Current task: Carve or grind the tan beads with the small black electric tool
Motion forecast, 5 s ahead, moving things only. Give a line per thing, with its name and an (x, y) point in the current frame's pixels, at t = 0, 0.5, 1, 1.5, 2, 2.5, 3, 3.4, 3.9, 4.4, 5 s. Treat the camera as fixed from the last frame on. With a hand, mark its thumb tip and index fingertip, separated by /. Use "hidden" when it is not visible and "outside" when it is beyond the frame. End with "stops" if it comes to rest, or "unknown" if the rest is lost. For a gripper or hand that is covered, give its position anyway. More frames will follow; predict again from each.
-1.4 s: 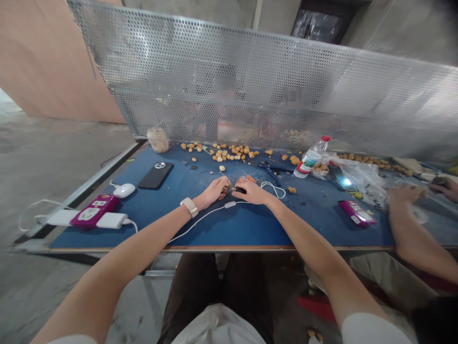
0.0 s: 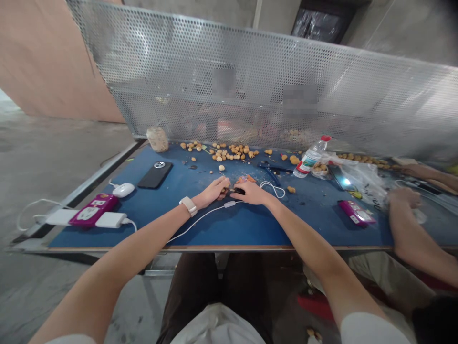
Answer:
left hand: (233, 178)/(226, 186) (229, 175)/(225, 185) (229, 173)/(227, 185) stops

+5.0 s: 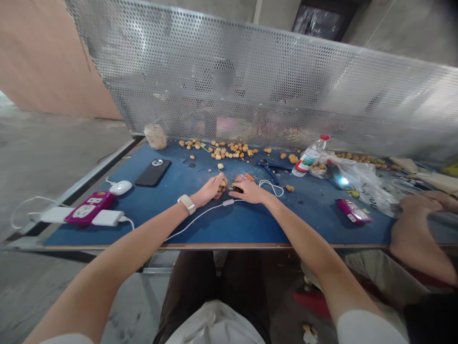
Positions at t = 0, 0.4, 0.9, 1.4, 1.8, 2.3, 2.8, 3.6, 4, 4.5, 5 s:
small black electric tool: (237, 189) (237, 189) (237, 189) (237, 190) (237, 189) (237, 189) (239, 188) (245, 183) (245, 184) stops
left hand: (227, 169)/(225, 185) (230, 171)/(224, 185) (230, 172)/(225, 184) (229, 172)/(228, 182) (230, 170)/(227, 182) (230, 167)/(226, 181) (229, 171)/(223, 181) (230, 203)/(224, 202) (231, 196)/(226, 193) (231, 191)/(232, 190) (231, 187)/(231, 187)
right hand: (225, 194)/(233, 196) (226, 194)/(233, 195) (226, 193)/(233, 195) (226, 193)/(234, 195) (226, 193)/(234, 195) (226, 193)/(234, 195) (228, 191)/(235, 193) (236, 186)/(239, 186) (235, 188)/(238, 187) (233, 194)/(236, 194) (232, 193)/(239, 194)

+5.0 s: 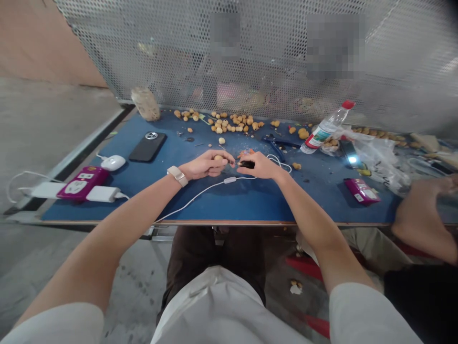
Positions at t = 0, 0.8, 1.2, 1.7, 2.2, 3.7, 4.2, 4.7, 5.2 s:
tan bead: (218, 159) (221, 159) (222, 159) (222, 159) (222, 157) (220, 156) (221, 157) (215, 150) (217, 152)
left hand: (232, 163)/(233, 163) (237, 163)/(234, 161) (235, 163)/(234, 163) (236, 161)/(234, 161) (236, 161)/(234, 158) (236, 158)/(233, 156) (236, 160)/(234, 157) (221, 135)/(221, 145) (220, 155)/(219, 142)
right hand: (233, 170)/(240, 171) (232, 163)/(232, 162) (233, 160)/(235, 162) (234, 160)/(236, 162) (235, 160)/(238, 161) (235, 157)/(239, 159) (233, 158)/(237, 161) (238, 150)/(242, 154) (237, 153)/(239, 153)

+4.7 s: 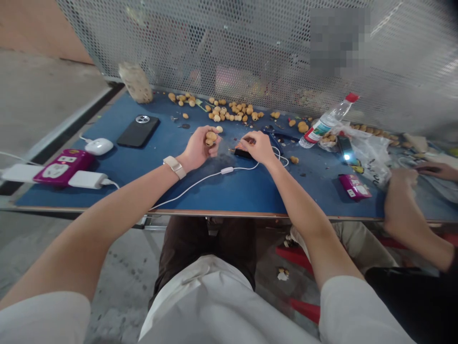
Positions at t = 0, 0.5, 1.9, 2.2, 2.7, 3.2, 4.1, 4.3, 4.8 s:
tan bead: (211, 138) (213, 141) (216, 121) stops
black smartphone: (138, 131) (138, 131) (157, 105) (159, 105) (160, 106) (149, 110) (168, 117) (178, 129) (178, 128)
left hand: (218, 122)/(218, 133) (217, 144)/(216, 131) (137, 86)/(166, 97) (144, 94)/(165, 94) (143, 96)/(164, 94) (156, 119)/(155, 99) (172, 129)/(166, 107) (179, 134)/(170, 114) (178, 127)/(171, 104)
right hand: (236, 140)/(240, 144) (234, 143)/(237, 143) (232, 145)/(232, 146) (231, 146)/(231, 146) (229, 147)/(231, 148) stops

